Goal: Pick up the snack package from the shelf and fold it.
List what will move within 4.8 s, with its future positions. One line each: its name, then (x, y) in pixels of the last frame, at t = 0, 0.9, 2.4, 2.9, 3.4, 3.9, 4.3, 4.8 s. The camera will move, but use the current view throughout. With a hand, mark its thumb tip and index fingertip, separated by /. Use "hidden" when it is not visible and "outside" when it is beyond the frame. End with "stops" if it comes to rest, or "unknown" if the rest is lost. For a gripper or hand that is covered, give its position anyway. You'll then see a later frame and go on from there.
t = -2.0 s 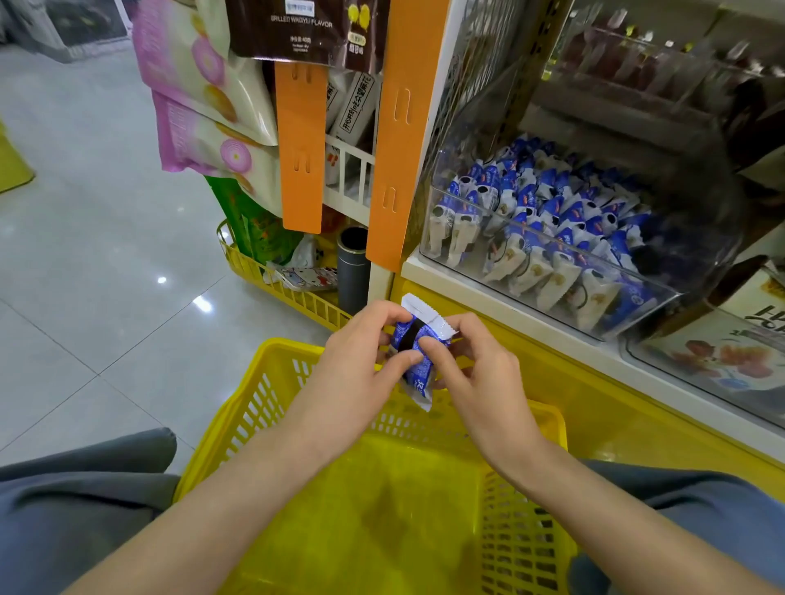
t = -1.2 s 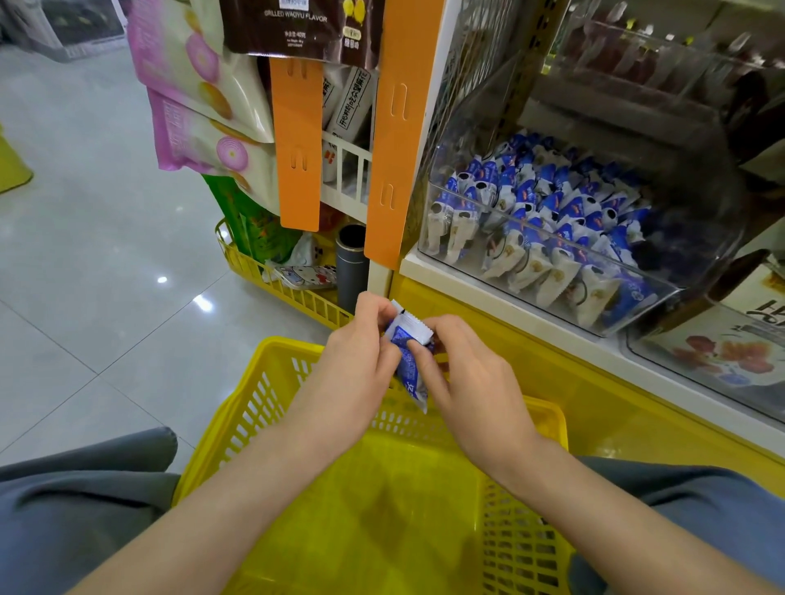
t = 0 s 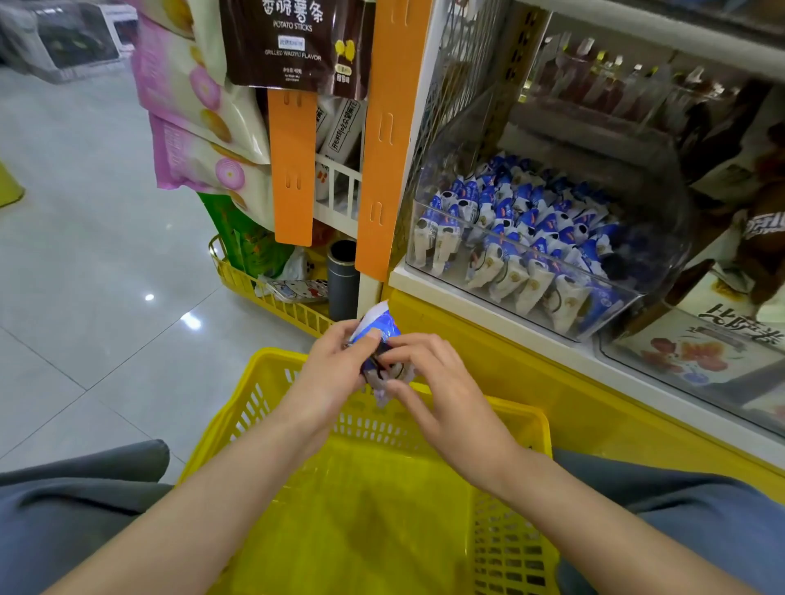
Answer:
blue and white snack packet: (380, 347) (395, 291) (393, 285) (474, 234) (493, 241) (470, 245) hidden hidden
blue and white snack packet: hidden hidden (426, 320) (425, 321) (402, 293) (403, 285) (415, 307) (423, 365)
left hand: (377, 329)/(382, 327) (402, 287)/(412, 281) (380, 265)/(415, 265) (421, 294)/(431, 300) (391, 274)/(398, 275) (389, 260)/(397, 261) (409, 288)/(405, 288) (419, 313)/(422, 332)
right hand: (379, 379)/(378, 353) (510, 209)/(499, 189) (443, 270)/(433, 276) (479, 204)/(480, 236) (485, 220)/(517, 225) (464, 222)/(477, 238) (444, 255)/(435, 253) (433, 322)/(429, 330)

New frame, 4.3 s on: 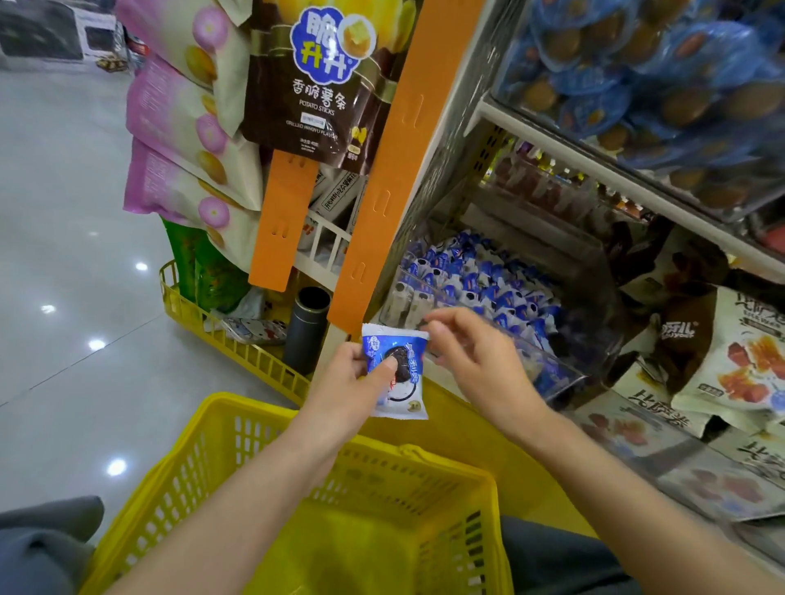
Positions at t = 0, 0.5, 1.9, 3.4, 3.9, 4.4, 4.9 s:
blue and white snack packet: (395, 371) (403, 429) (404, 458) (409, 398) (409, 402) (403, 398) (421, 402)
left hand: (391, 352)/(387, 351) (396, 376)/(396, 394) (399, 403)/(396, 427) (414, 411)/(399, 371) (396, 399)/(397, 385) (382, 370)/(391, 388) (409, 412)/(417, 388)
right hand: (427, 325)/(418, 322) (409, 386)/(407, 395) (397, 419)/(399, 421) (405, 394)/(392, 388) (400, 396)/(398, 386) (399, 398)/(394, 375) (417, 391)/(403, 383)

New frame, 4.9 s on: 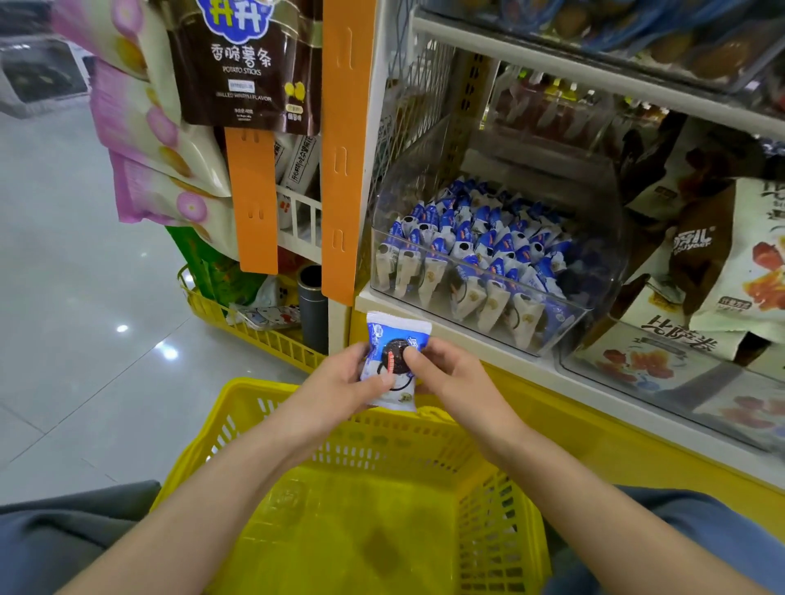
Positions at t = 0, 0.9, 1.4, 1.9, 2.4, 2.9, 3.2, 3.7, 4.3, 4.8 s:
blue and white snack packet: (395, 359) (477, 205) (467, 253) (447, 258) (441, 264) (443, 269) (443, 269) hidden hidden hidden
blue and white snack packet: hidden hidden hidden hidden hidden hidden (486, 259) (442, 302) (395, 421) (378, 412)
left hand: (397, 372)/(406, 348) (437, 234)/(438, 221) (424, 246)/(429, 242) (425, 250)/(430, 239) (425, 253)/(429, 240) (429, 252)/(433, 236) (429, 251)/(433, 235) (427, 289)/(433, 279) (395, 388)/(395, 389) (392, 394)/(384, 392)
right hand: (403, 350)/(390, 344) (496, 178)/(498, 198) (465, 237)/(486, 240) (435, 249)/(447, 233) (435, 262)/(434, 242) (461, 255)/(465, 259) (480, 224)/(481, 236) (453, 256)/(443, 258) (393, 364)/(400, 387) (384, 379)/(392, 382)

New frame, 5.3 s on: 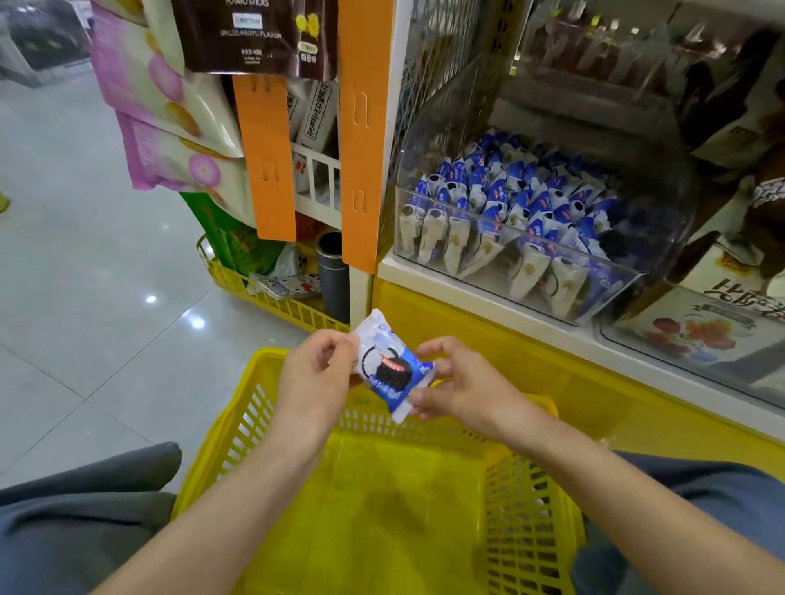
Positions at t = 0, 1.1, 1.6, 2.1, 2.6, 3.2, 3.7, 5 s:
blue and white snack packet: (390, 366) (394, 351) (404, 345) (405, 354) (398, 362) (411, 357) (417, 350) (525, 221)
left hand: (350, 333)/(367, 344) (351, 324)/(384, 354) (385, 338)/(393, 315) (411, 365)/(410, 313) (384, 351)/(394, 342) (414, 350)/(424, 355) (416, 336)/(427, 333) (470, 206)/(473, 214)
right hand: (405, 395)/(410, 353) (411, 350)/(407, 345) (419, 331)/(404, 330) (399, 350)/(408, 336) (388, 365)/(398, 345) (381, 390)/(428, 299) (409, 372)/(428, 319) (501, 206)/(513, 203)

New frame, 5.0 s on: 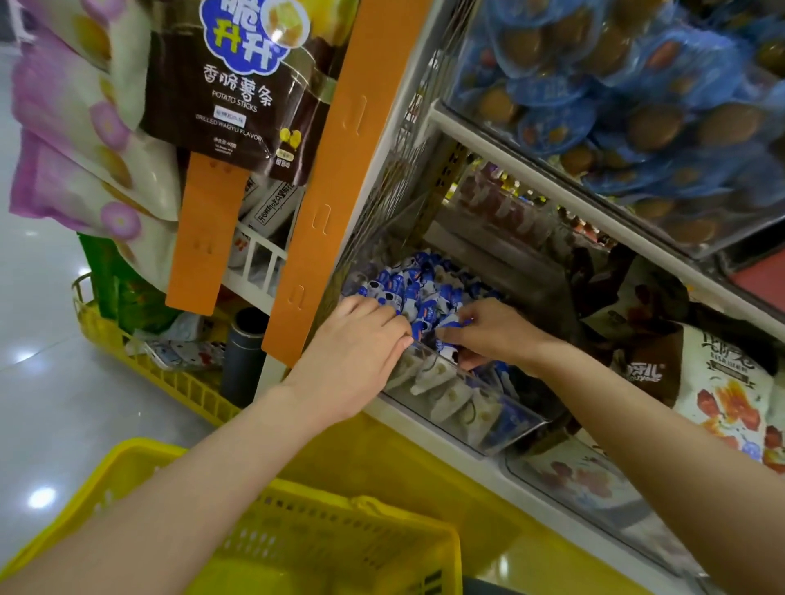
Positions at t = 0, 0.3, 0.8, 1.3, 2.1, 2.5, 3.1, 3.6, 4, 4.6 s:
blue and white snack packet: (451, 345) (452, 361) (432, 356) (433, 365) hidden hidden hidden hidden hidden hidden
blue and white snack packet: hidden hidden hidden hidden (437, 361) (348, 471) (331, 524) (341, 473) (303, 487) (312, 554)
left hand: (411, 332)/(409, 334) (413, 332)/(410, 335) (411, 330)/(406, 335) (411, 330)/(409, 332) (446, 345)/(442, 323) (360, 475)/(362, 426) (332, 459)/(330, 480) (340, 494)/(337, 484) (274, 447)/(276, 476) (313, 477)/(310, 507)
right hand: (433, 328)/(442, 325) (439, 342)/(448, 320) (422, 337)/(431, 332) (451, 342)/(458, 343) (475, 323)/(482, 328) (388, 412)/(383, 426) (344, 463)/(339, 477) (381, 441)/(376, 451) (306, 549)/(316, 493) (313, 496)/(321, 496)

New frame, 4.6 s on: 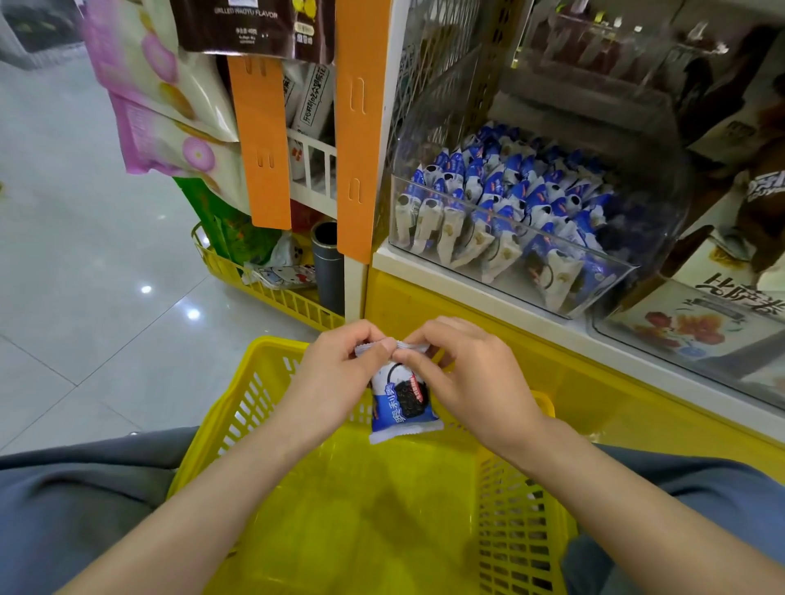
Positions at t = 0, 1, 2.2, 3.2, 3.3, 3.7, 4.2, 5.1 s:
blue and white snack packet: (400, 393) (401, 346) (398, 368) (397, 340) (400, 349) (430, 340) (451, 297) (419, 276)
left hand: (392, 338)/(393, 359) (390, 336)/(406, 322) (395, 340)/(385, 332) (373, 315)/(400, 332) (397, 314)/(422, 337) (420, 347)/(432, 333) (448, 294)/(447, 276) (419, 251)/(423, 259)
right hand: (392, 348)/(401, 351) (414, 334)/(403, 331) (401, 339)/(403, 354) (413, 325)/(407, 302) (406, 334)/(407, 307) (437, 319)/(431, 309) (546, 212)/(539, 197) (558, 119)/(557, 117)

